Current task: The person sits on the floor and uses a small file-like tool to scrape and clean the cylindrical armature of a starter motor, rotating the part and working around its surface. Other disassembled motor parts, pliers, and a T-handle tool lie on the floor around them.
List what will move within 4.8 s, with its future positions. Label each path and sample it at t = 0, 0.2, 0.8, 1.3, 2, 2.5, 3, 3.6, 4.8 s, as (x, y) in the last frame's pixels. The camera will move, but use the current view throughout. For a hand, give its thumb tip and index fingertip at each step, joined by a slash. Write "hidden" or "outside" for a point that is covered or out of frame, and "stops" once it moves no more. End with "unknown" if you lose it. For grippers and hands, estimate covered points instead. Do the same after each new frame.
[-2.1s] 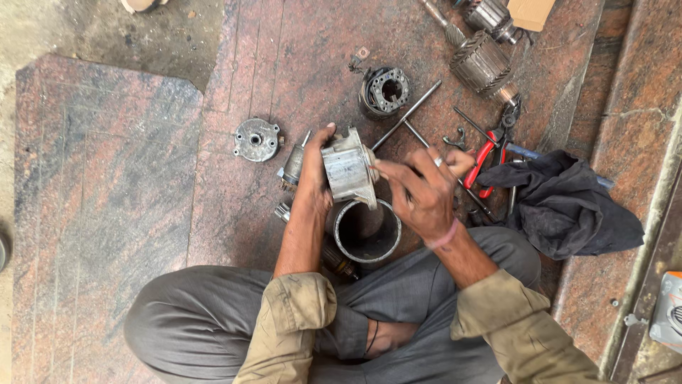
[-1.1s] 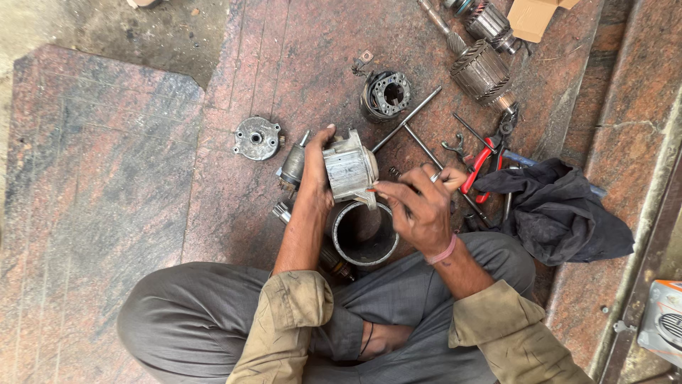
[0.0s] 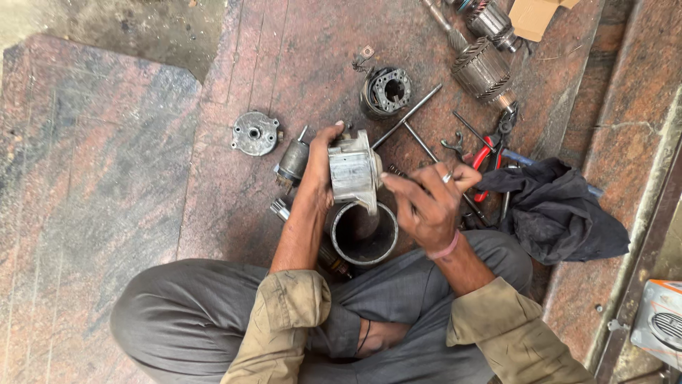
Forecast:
silver cast starter motor housing: (354, 172) (353, 173) (351, 174) (351, 175) (360, 172) (360, 187) (367, 210) (376, 230) (380, 243)
thin orange scraper blade: (380, 184) (379, 184) (377, 186) (378, 184) (390, 191) (409, 200) (427, 209) (419, 254) (405, 252)
left hand: (338, 121)/(348, 132) (336, 128)/(342, 137) (336, 122)/(350, 135) (338, 125)/(351, 137) (344, 118)/(344, 123) (321, 157)/(315, 150) (326, 210)/(333, 191) (395, 258)/(361, 193) (404, 264)/(397, 227)
right hand: (397, 183)/(385, 181) (398, 181)/(385, 180) (392, 188)/(380, 184) (393, 187)/(382, 185) (395, 192)/(394, 185) (387, 223)/(398, 191) (408, 216)/(402, 193) (396, 242)/(408, 218) (410, 254)/(406, 242)

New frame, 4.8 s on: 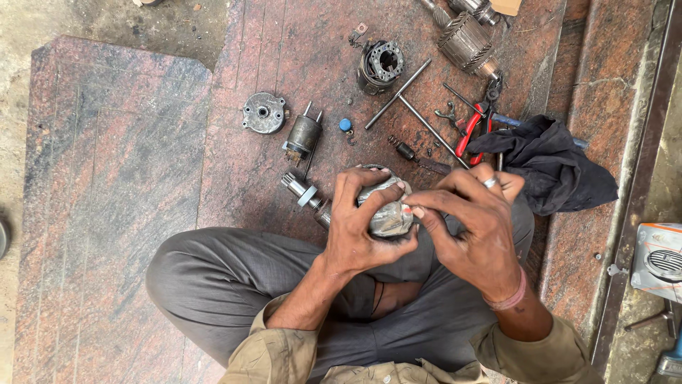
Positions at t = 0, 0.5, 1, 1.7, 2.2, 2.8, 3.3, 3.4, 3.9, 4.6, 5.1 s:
silver cast starter motor housing: (386, 207) (388, 205) (353, 191) (372, 188) (375, 197) (381, 199) (390, 200) (390, 197) (388, 198) (387, 196) (381, 197)
thin orange scraper blade: (409, 209) (407, 196) (444, 163) (437, 176) (433, 184) (422, 188) (412, 191) (407, 176) stops
left hand: (410, 226)/(400, 188) (411, 222)/(405, 185) (379, 203)/(353, 163) (376, 221)/(357, 147) (375, 227)/(370, 163) (382, 231)/(365, 169) (387, 230)/(371, 175) (388, 229)/(373, 171) (384, 229)/(370, 172) (382, 228)/(368, 167) (376, 228)/(363, 168)
right hand: (415, 211)/(409, 199) (416, 197)/(408, 188) (452, 167)/(441, 153) (403, 171)/(399, 168) (425, 180)/(413, 168) (414, 198)/(406, 177) (423, 203)/(411, 179) (423, 194)/(412, 172) (423, 201)/(410, 178) (424, 212)/(412, 187) (422, 210)/(413, 185)

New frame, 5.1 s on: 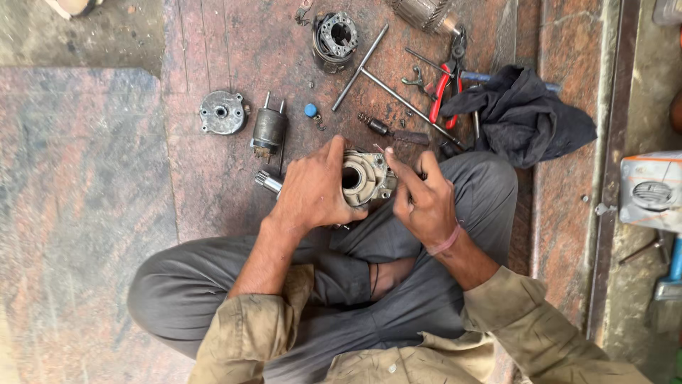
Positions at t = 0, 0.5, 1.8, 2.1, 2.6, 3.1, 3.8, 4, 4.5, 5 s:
thin orange scraper blade: (384, 153) (390, 174) (379, 170) (381, 169) (379, 166) (378, 144) (381, 152) (382, 140) (382, 162) (380, 155)
right hand: (406, 184)/(391, 160) (408, 191)/(389, 164) (388, 178)/(383, 158) (389, 179)/(385, 160) (391, 181)/(386, 160) (387, 161)/(385, 143) (390, 166)/(386, 147) (391, 157)/(389, 138) (393, 176)/(388, 157) (392, 172)/(388, 151)

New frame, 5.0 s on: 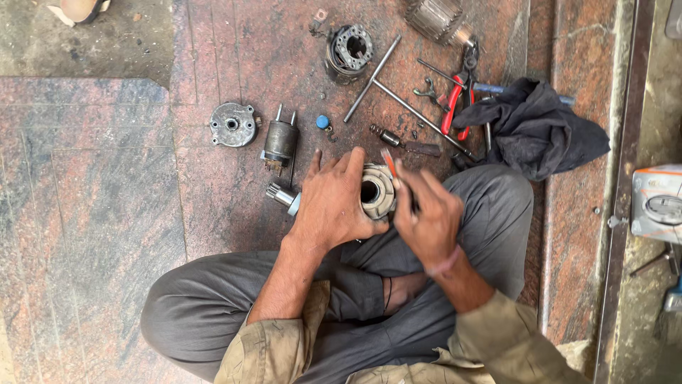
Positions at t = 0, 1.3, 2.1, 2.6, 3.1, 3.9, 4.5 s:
thin orange scraper blade: (391, 166) (397, 158) (398, 163) (402, 158) (395, 148) (399, 159) (386, 164)
left hand: (384, 224)/(362, 162) (383, 226)/(360, 165) (378, 223)/(356, 163) (374, 217)/(348, 160) (380, 224)/(354, 172) (392, 227)/(359, 172) (386, 233)/(362, 174)
right hand: (403, 183)/(399, 162) (406, 171)/(405, 153) (410, 177)/(405, 161) (409, 166)/(407, 148) (401, 172)/(403, 151) (408, 182)/(406, 159) (401, 189)/(394, 162)

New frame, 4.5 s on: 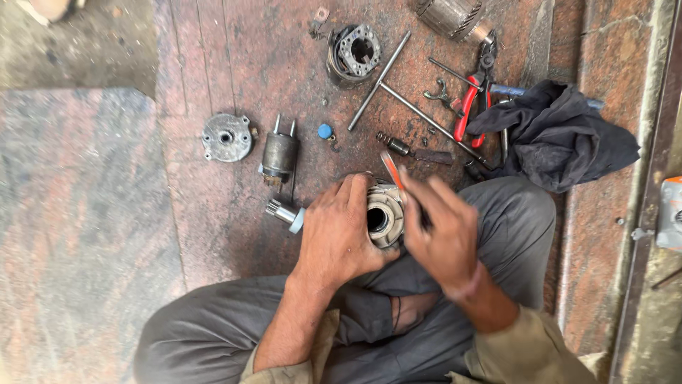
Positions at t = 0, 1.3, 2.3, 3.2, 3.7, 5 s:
silver cast starter motor housing: (383, 217) (372, 220) (366, 216) (371, 215) (373, 207) (373, 209)
thin orange scraper blade: (394, 174) (403, 211) (387, 169) (389, 173) (391, 190) (409, 180)
left hand: (393, 246)/(368, 184) (376, 252)/(355, 190) (377, 247)/(354, 186) (386, 238)/(362, 186) (385, 235)/(364, 175) (396, 233)/(339, 196)
right hand: (410, 201)/(403, 172) (415, 226)/(410, 205) (396, 194)/(396, 173) (398, 195)/(398, 176) (407, 210)/(400, 190) (415, 185)/(405, 167)

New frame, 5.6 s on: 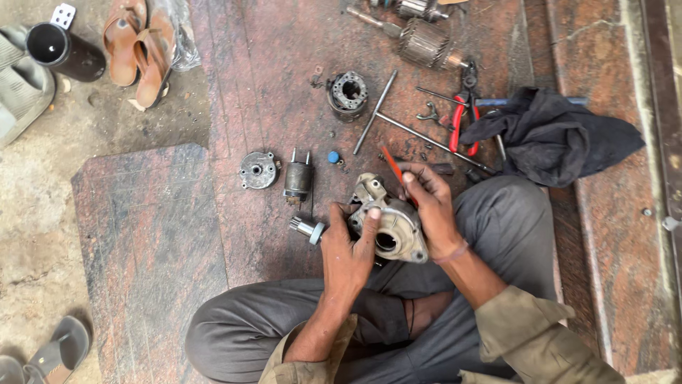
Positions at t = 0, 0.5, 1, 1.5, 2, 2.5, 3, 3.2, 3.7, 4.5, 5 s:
silver cast starter motor housing: (390, 224) (380, 217) (394, 219) (394, 221) (394, 221) (394, 218) (398, 219) (399, 218) (398, 216) stops
thin orange scraper blade: (396, 172) (398, 147) (423, 199) (423, 202) (421, 210) (425, 203) (432, 211) (435, 228) (438, 229) (430, 235) (428, 218)
left hand: (376, 210)/(357, 210) (400, 244)/(336, 225) (407, 263)/(391, 187) (404, 250)/(391, 189) (410, 246)/(389, 190) (407, 244)/(384, 187) (412, 242)/(385, 189) (412, 243)/(385, 190) (413, 241)/(385, 187) (415, 237)/(385, 186) (415, 230)/(381, 184)
right hand: (406, 176)/(397, 170) (402, 143)/(398, 138) (435, 216)/(437, 192) (428, 228)/(429, 201) (423, 236)/(426, 206) (433, 228)/(433, 208) (440, 232)/(434, 190) (439, 247)/(432, 203) (434, 241)/(431, 203) (430, 237)/(422, 198) (426, 227)/(424, 190)

